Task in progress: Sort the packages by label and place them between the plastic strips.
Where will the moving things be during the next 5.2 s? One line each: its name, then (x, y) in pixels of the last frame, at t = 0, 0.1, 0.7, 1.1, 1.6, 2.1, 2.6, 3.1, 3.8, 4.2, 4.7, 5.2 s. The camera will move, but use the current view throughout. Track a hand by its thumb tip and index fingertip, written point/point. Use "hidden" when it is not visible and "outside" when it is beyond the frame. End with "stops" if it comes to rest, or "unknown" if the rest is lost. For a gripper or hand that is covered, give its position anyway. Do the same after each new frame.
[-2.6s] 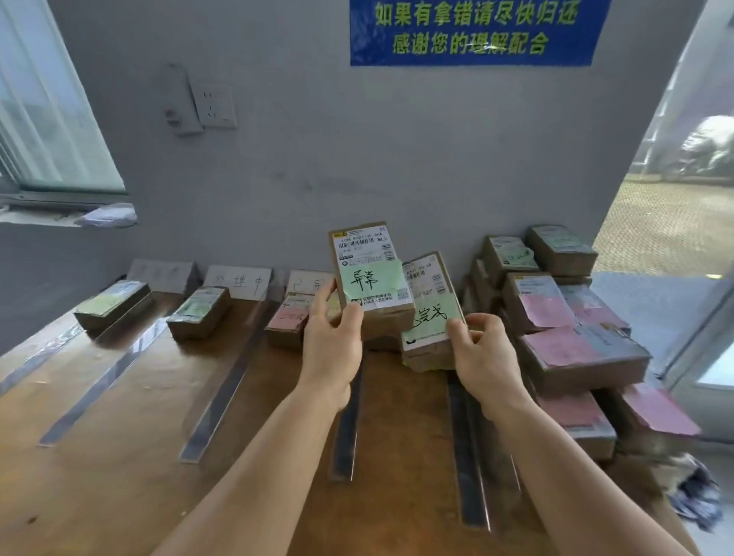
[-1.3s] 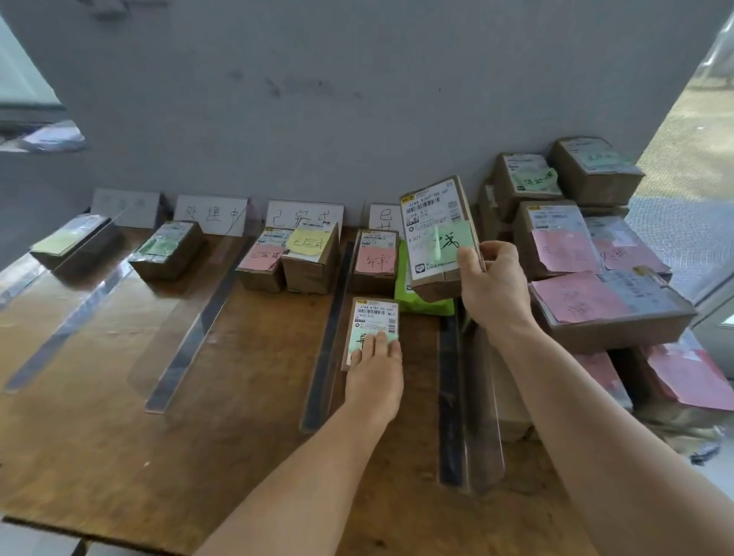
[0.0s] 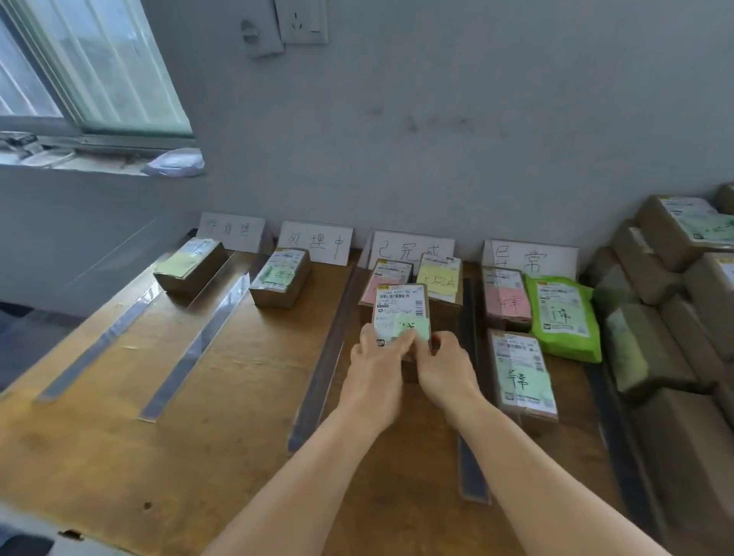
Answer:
cardboard box with green 已完成 note: (401, 320) (395, 330) (382, 348) (378, 342) (376, 348) stops
left hand: (407, 356)/(408, 320) (400, 365)/(394, 335) (375, 379)/(362, 346) (371, 379)/(365, 338) (455, 358)/(447, 304) (703, 419)/(684, 344) outside outside outside outside outside/(714, 359) outside/(702, 379)
right hand: (419, 332)/(430, 331) (412, 343)/(424, 339) (385, 371)/(400, 341) (376, 365)/(393, 333) (474, 356)/(502, 308) (727, 431)/outside outside outside outside outside outside outside

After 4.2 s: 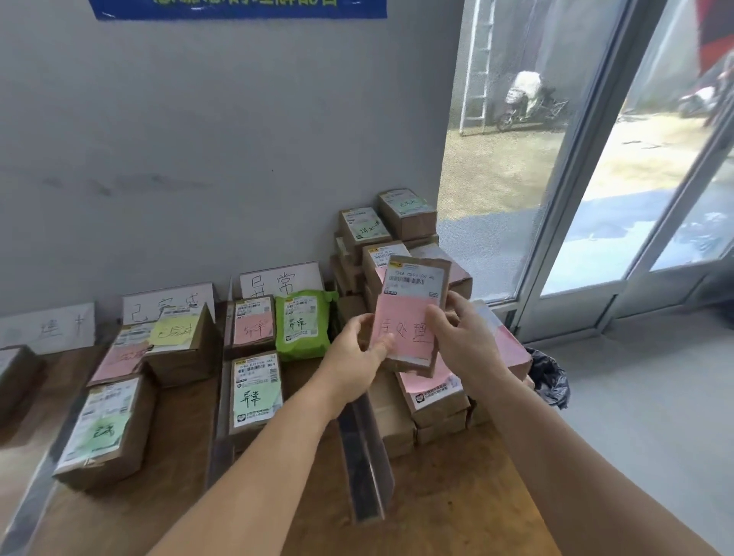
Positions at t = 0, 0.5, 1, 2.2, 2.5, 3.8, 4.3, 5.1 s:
long cardboard box with pink 待处理 note: (409, 313) (366, 325) (362, 340) outside outside outside outside outside
small cardboard box with pink 待处理 note: (432, 390) (432, 390) (423, 363) (15, 461) outside outside outside outside
left hand: (394, 330)/(379, 312) (354, 348)/(336, 329) (353, 367)/(331, 347) outside outside outside outside outside
right hand: (429, 302)/(427, 293) (401, 407)/(441, 343) (410, 400)/(454, 353) outside/(59, 448) outside outside outside outside

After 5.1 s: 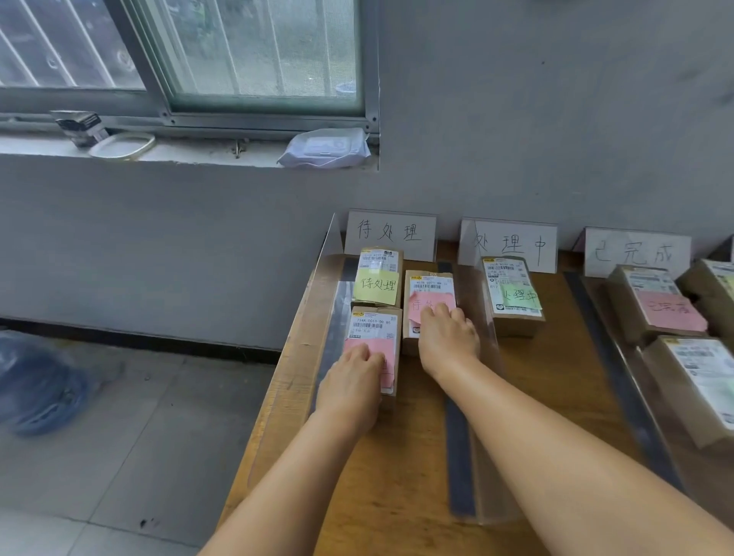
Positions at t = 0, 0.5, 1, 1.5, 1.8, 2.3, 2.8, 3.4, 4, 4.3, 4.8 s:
small cardboard box with pink 待处理 note: (430, 304) (429, 287) stops
left hand: (376, 390)/(384, 356) (378, 378)/(383, 345) (418, 365)/(414, 310) (651, 459)/(643, 363) outside outside outside outside outside outside outside
right hand: (428, 332)/(427, 307) (428, 320)/(428, 288) (442, 333)/(466, 279) (683, 461)/(730, 388) outside unknown

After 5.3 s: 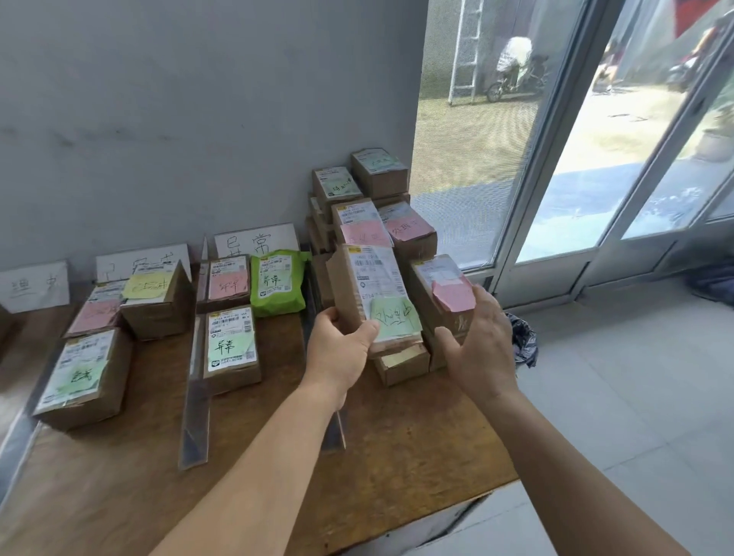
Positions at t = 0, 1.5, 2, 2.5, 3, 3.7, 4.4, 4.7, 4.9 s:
cardboard box with green 处理中 note: (374, 297) (327, 296) (142, 349) outside outside outside outside (8, 336) (3, 330)
cardboard box with curled pink note: (443, 293) (395, 272) (244, 303) (37, 345) outside outside outside (1, 269) (6, 271)
left hand: (375, 318)/(350, 306) (315, 320)/(296, 308) (80, 398)/(69, 375) outside outside outside outside outside/(1, 334) outside
right hand: (440, 327)/(476, 283) (385, 320)/(430, 269) (181, 394)/(232, 322) outside outside outside outside outside outside

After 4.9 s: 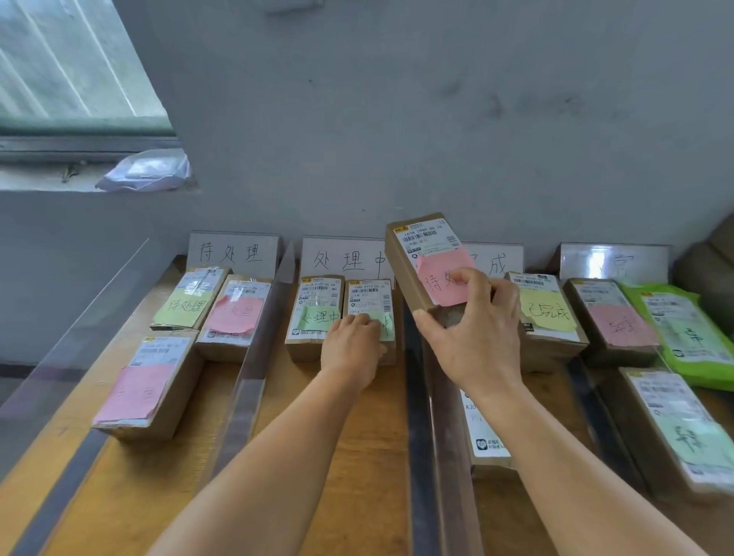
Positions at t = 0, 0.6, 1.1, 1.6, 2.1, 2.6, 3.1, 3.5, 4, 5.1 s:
cardboard box with curled pink note: (432, 266) (311, 261) (142, 392) (173, 417) (200, 385) (202, 393) stops
left hand: (385, 337)/(381, 315) (298, 300)/(277, 268) (90, 422)/(124, 398) (135, 464)/(149, 406) (165, 422)/(176, 376) (148, 422)/(156, 371) (219, 530)/(237, 433) outside outside outside
right hand: (413, 311)/(455, 268) (277, 332)/(341, 265) (131, 444)/(134, 397) (158, 449)/(170, 422) (180, 413)/(197, 397) (157, 437)/(171, 369) (246, 540)/(301, 444) outside outside outside

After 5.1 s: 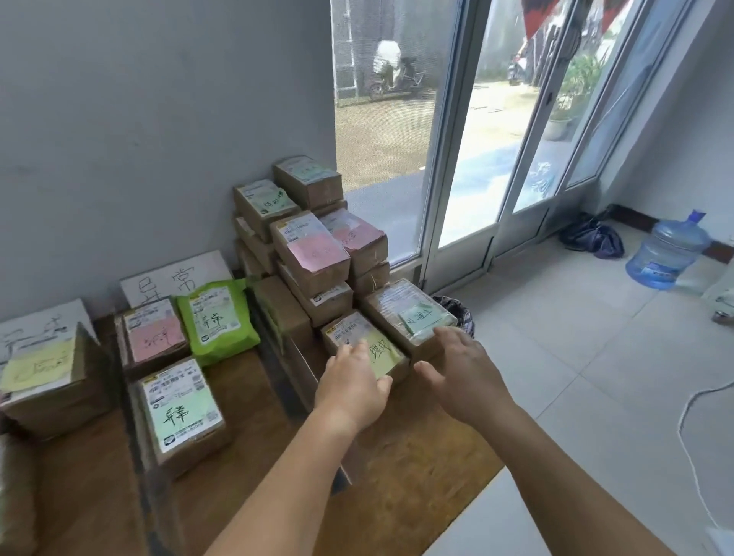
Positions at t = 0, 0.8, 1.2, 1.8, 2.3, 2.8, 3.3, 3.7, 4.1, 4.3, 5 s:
cardboard box with yellow 处理中 note: (364, 347) (367, 350) (371, 325) (281, 307) outside outside outside outside outside outside outside
wide cardboard box with green 处理中 note: (409, 318) (410, 320) (420, 294) (357, 258) (119, 390) outside outside outside outside outside outside
left hand: (389, 368)/(361, 331) (386, 364)/(351, 362) (392, 353)/(349, 337) (312, 353)/(240, 325) outside outside unknown
right hand: (416, 358)/(434, 321) (433, 326)/(436, 309) (449, 312)/(451, 290) (397, 290)/(403, 259) (169, 455)/(188, 379) outside outside outside outside outside outside

